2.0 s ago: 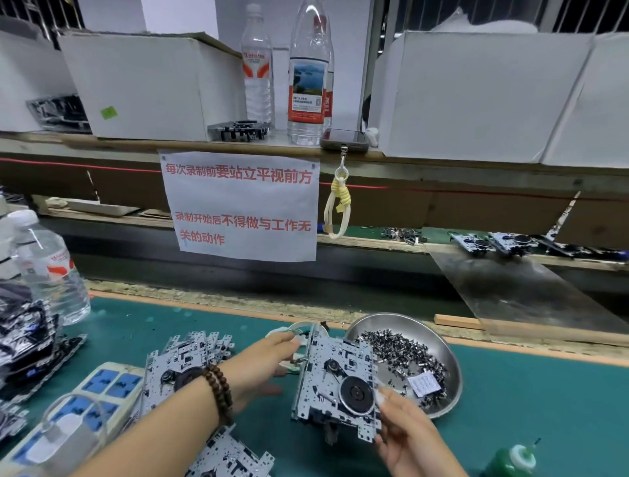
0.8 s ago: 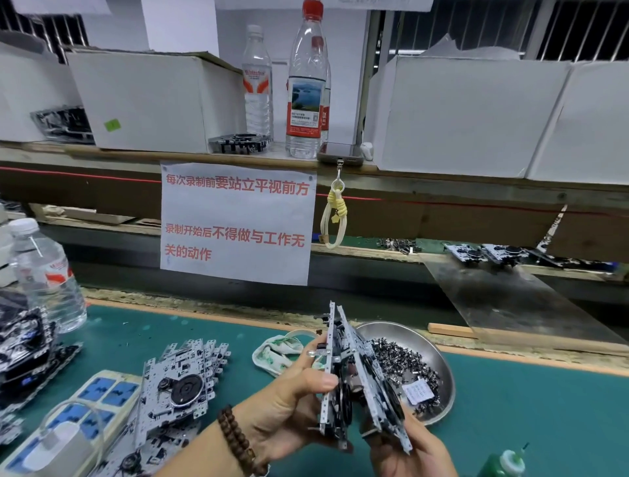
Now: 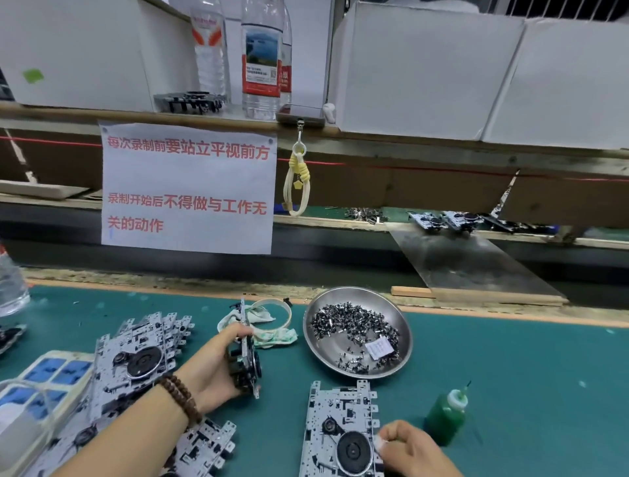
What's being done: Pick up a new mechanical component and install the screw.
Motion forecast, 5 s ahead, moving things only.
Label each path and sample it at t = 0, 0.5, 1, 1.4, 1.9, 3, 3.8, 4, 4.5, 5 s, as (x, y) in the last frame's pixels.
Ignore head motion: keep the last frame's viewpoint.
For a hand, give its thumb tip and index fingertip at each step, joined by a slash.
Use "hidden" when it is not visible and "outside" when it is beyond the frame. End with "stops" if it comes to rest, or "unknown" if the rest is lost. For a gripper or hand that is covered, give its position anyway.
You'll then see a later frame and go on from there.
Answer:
grey metal cassette mechanism with black flywheel: (342, 436) (348, 439) (348, 439) (348, 439) (348, 439) (343, 457) stops
grey metal cassette mechanism with black flywheel: (248, 354) (247, 364) (232, 369) (226, 368) (214, 368) stops
left hand: (260, 334)/(259, 339) (261, 341)/(261, 336) (237, 325)/(227, 321) (238, 330)/(221, 302) (340, 383)/(344, 356) (362, 395)/(361, 402) (360, 395)/(359, 404) (356, 402)/(356, 411) stops
right hand: (372, 450)/(376, 449) (370, 365)/(377, 378) (364, 341)/(362, 338) (360, 342)/(358, 342) (363, 384)/(360, 382) (363, 410)/(361, 404) (363, 403)/(357, 403) (357, 406)/(359, 409) stops

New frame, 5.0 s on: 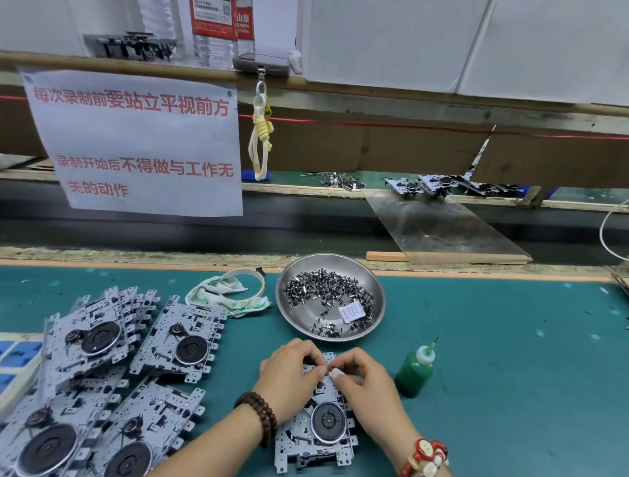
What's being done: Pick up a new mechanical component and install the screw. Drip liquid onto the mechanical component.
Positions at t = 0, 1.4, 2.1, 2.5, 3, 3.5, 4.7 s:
grey metal cassette mechanism with black flywheel: (317, 416) (320, 416) (316, 413) (315, 414) (316, 414) (335, 421) (333, 426)
green squeeze bottle with nozzle: (415, 372) (415, 372) (451, 368) (463, 359) (411, 359) (408, 360) (401, 372)
left hand: (328, 362)/(328, 369) (324, 365)/(335, 370) (298, 370)/(295, 340) (290, 385)/(270, 348) (294, 402)/(282, 360) (307, 418)/(300, 378) (305, 417)/(298, 380)
right hand: (330, 371)/(328, 368) (342, 385)/(342, 369) (428, 380)/(446, 354) (460, 363)/(479, 353) (430, 355)/(426, 346) (405, 359)/(403, 350) (388, 372)/(394, 366)

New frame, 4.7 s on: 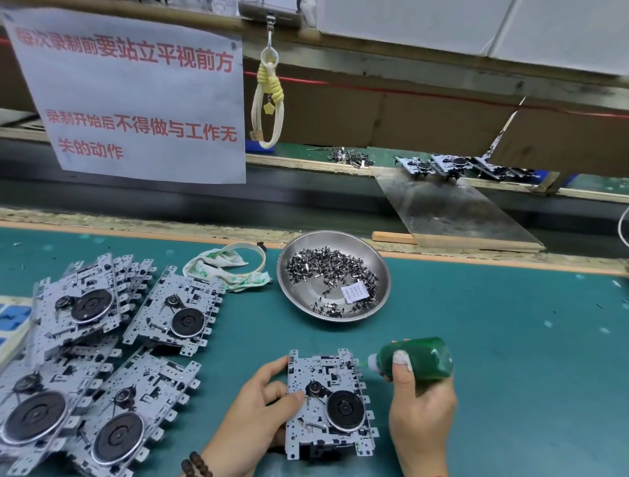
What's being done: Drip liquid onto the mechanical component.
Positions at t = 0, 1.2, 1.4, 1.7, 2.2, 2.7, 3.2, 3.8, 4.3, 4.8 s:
right hand: (392, 357)/(397, 350) (408, 363)/(406, 356) (408, 364)/(402, 355) (411, 363)/(407, 357) (408, 362)/(406, 360) (411, 364)/(406, 359) (406, 363)/(401, 357) (406, 364)/(397, 354) (404, 363)/(403, 358) (398, 360)/(404, 355)

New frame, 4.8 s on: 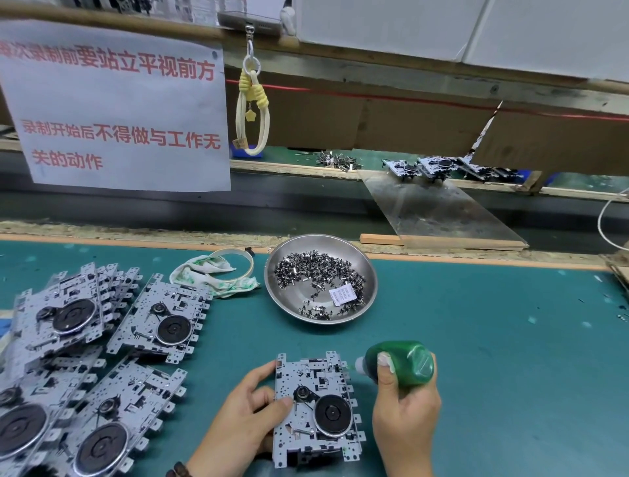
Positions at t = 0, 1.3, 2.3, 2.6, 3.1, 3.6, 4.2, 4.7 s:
grey metal cassette mechanism with black flywheel: (317, 408) (318, 391) stops
green squeeze bottle with nozzle: (398, 363) (378, 371) (373, 369) (369, 369) (372, 370) (370, 371) (375, 371) (409, 352)
left hand: (289, 399)/(284, 362) (293, 381)/(286, 342) (294, 382)/(288, 344) (295, 382)/(287, 342) (294, 382)/(287, 341) (294, 382)/(286, 341) (293, 383)/(285, 341) (288, 383)/(288, 355)
right hand: (381, 360)/(388, 354) (368, 361)/(367, 365) (364, 363)/(360, 365) (356, 358)/(355, 363) (356, 366)/(357, 360) (356, 366)/(357, 360) (363, 364)/(363, 360) (399, 341)/(400, 345)

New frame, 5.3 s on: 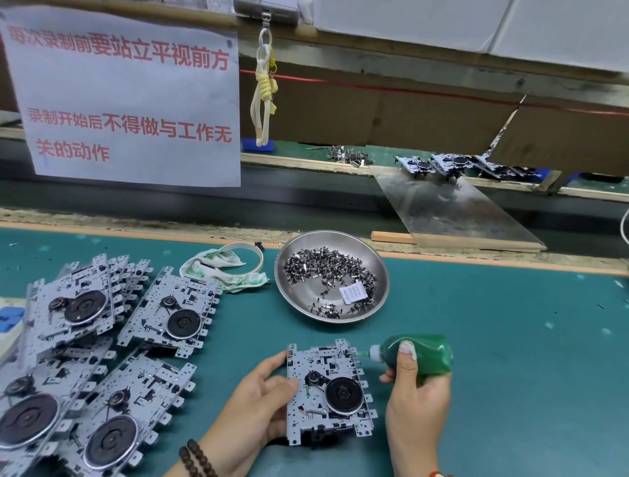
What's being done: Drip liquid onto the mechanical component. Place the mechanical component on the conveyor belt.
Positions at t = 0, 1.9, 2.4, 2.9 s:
grey metal cassette mechanism with black flywheel: (329, 391) (379, 275) (404, 222) (423, 184)
left hand: (301, 385)/(299, 351) (364, 258)/(352, 228) (490, 265)/(473, 243) (409, 208)/(402, 186)
right hand: (404, 347)/(405, 345) (455, 304)/(444, 313) unknown

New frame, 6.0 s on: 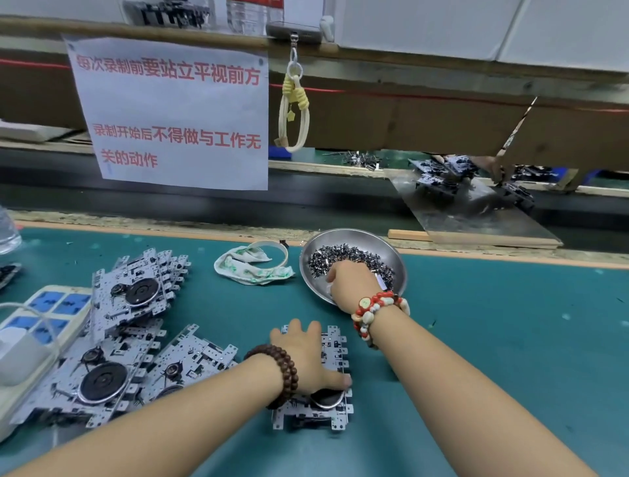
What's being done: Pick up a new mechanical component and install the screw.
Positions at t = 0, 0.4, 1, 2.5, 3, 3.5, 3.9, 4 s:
grey metal cassette mechanism with black flywheel: (313, 382) (315, 392) (329, 396) (320, 397) stops
left hand: (352, 375)/(317, 325) (355, 391)/(326, 336) (360, 376)/(323, 322) (338, 333)/(335, 343) (338, 337)/(336, 345) (337, 341)/(338, 346) stops
right hand: (334, 281)/(326, 278) (328, 344)/(325, 341) (355, 356)/(353, 348) (343, 353)/(337, 339) (338, 351)/(339, 352) (340, 351)/(340, 354) (341, 357)/(339, 352) (340, 357)/(339, 352)

